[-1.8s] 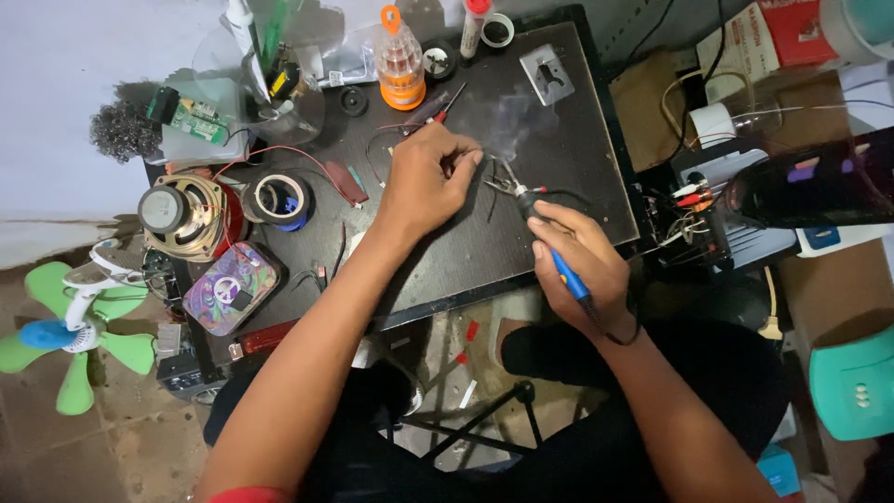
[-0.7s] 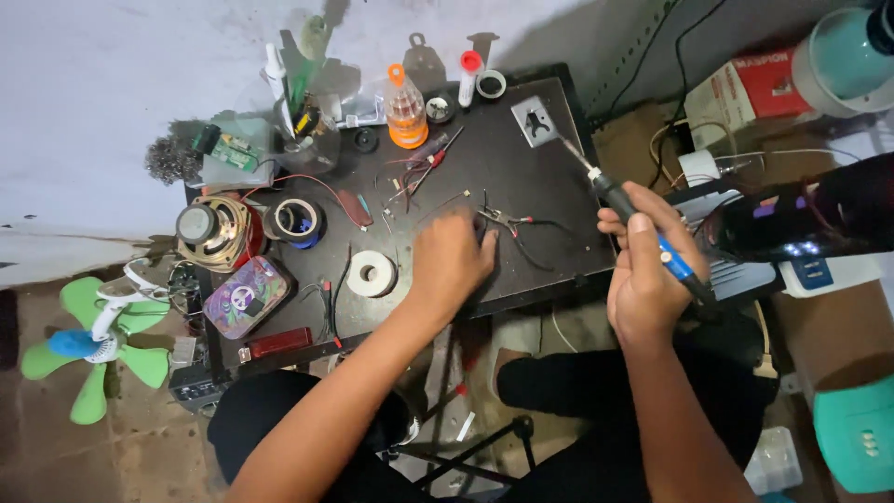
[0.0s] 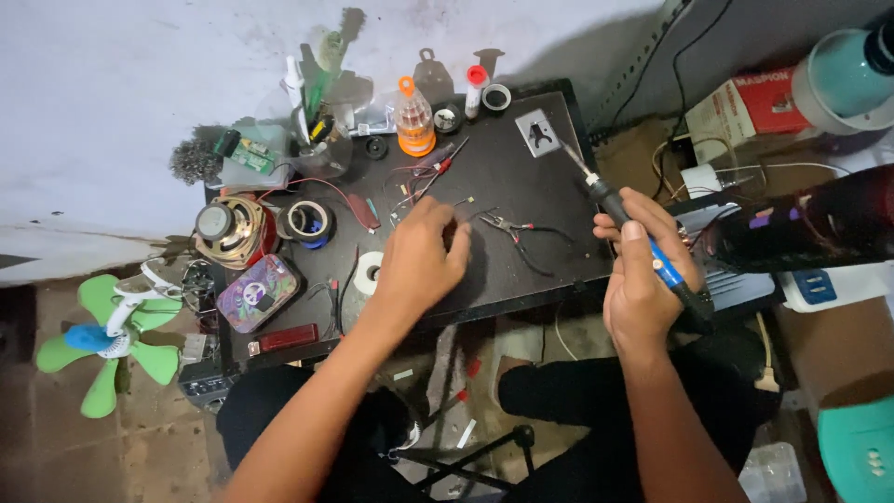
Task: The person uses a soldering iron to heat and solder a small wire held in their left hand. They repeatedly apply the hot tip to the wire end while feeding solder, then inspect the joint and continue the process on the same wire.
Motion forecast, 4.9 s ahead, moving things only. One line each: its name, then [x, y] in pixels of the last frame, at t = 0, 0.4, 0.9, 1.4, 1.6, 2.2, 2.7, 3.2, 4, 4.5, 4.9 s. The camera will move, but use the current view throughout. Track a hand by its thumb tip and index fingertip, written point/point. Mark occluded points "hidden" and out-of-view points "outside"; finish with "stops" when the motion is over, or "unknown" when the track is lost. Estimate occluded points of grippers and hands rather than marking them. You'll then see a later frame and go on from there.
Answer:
blue and black soldering iron: [626, 224] [565, 234] [526, 250] [511, 251] [506, 252] [507, 254] [532, 252] [527, 282] [539, 281] stops
short black wire: hidden hidden [491, 278] [491, 271] [488, 272] [488, 274] [458, 253] [432, 239] [417, 233] stops
left hand: [464, 230]/[455, 227] [489, 276]/[492, 285] [485, 282]/[486, 295] [489, 269]/[494, 267] [485, 271]/[488, 275] [482, 275]/[487, 275] [446, 262]/[458, 258] [415, 257]/[424, 261] [405, 249]/[411, 257] stops
right hand: [629, 227]/[627, 205] [557, 252]/[552, 236] [517, 267]/[515, 260] [507, 266]/[506, 260] [503, 270]/[499, 265] [504, 268]/[502, 261] [538, 273]/[535, 256] [549, 309]/[544, 292] [563, 304]/[554, 289] stops

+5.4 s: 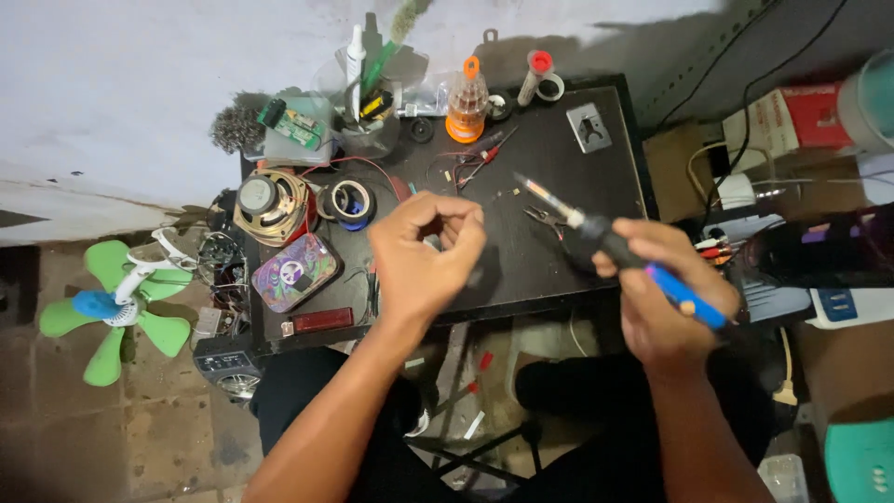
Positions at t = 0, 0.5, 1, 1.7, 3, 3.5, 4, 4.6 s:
blue and black soldering iron: [615, 247] [598, 115] [618, 141] [598, 169] [576, 181] stops
short black wire: [485, 205] [473, 169] [459, 124] [462, 145] [446, 148] stops
left hand: [470, 217]/[480, 225] [441, 136]/[450, 138] [449, 140]/[451, 130] [459, 160]/[457, 153] [435, 158]/[441, 157] stops
right hand: [621, 269]/[628, 251] [631, 113]/[609, 93] [642, 134]/[629, 126] [624, 178]/[614, 159] [588, 190]/[578, 176] stops

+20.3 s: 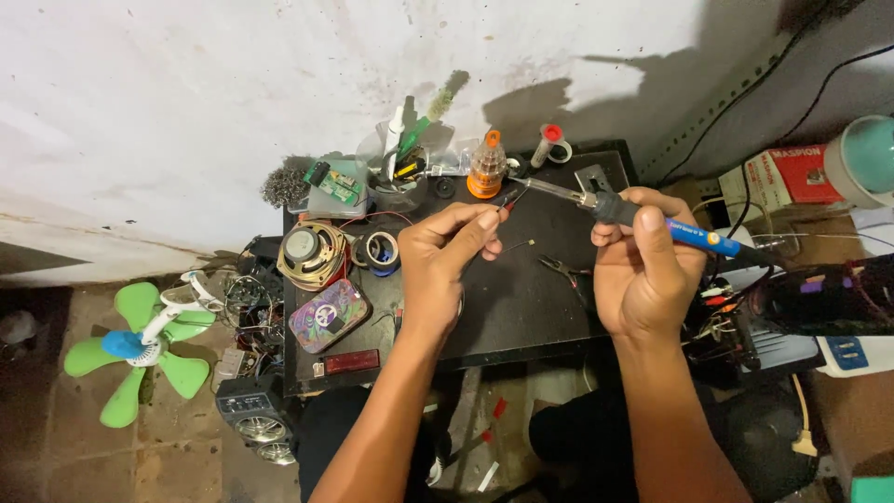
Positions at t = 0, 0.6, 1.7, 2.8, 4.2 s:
blue and black soldering iron: [624, 214] [618, 221] [586, 232] stops
short black wire: [503, 204] [497, 204] [478, 203] stops
left hand: [498, 215]/[503, 212] [489, 215]/[499, 212] [473, 215]/[478, 211] [473, 213]/[475, 207] [473, 213]/[469, 203]
right hand: [644, 212]/[637, 195] [632, 219]/[627, 208] [583, 237]/[590, 224] stops

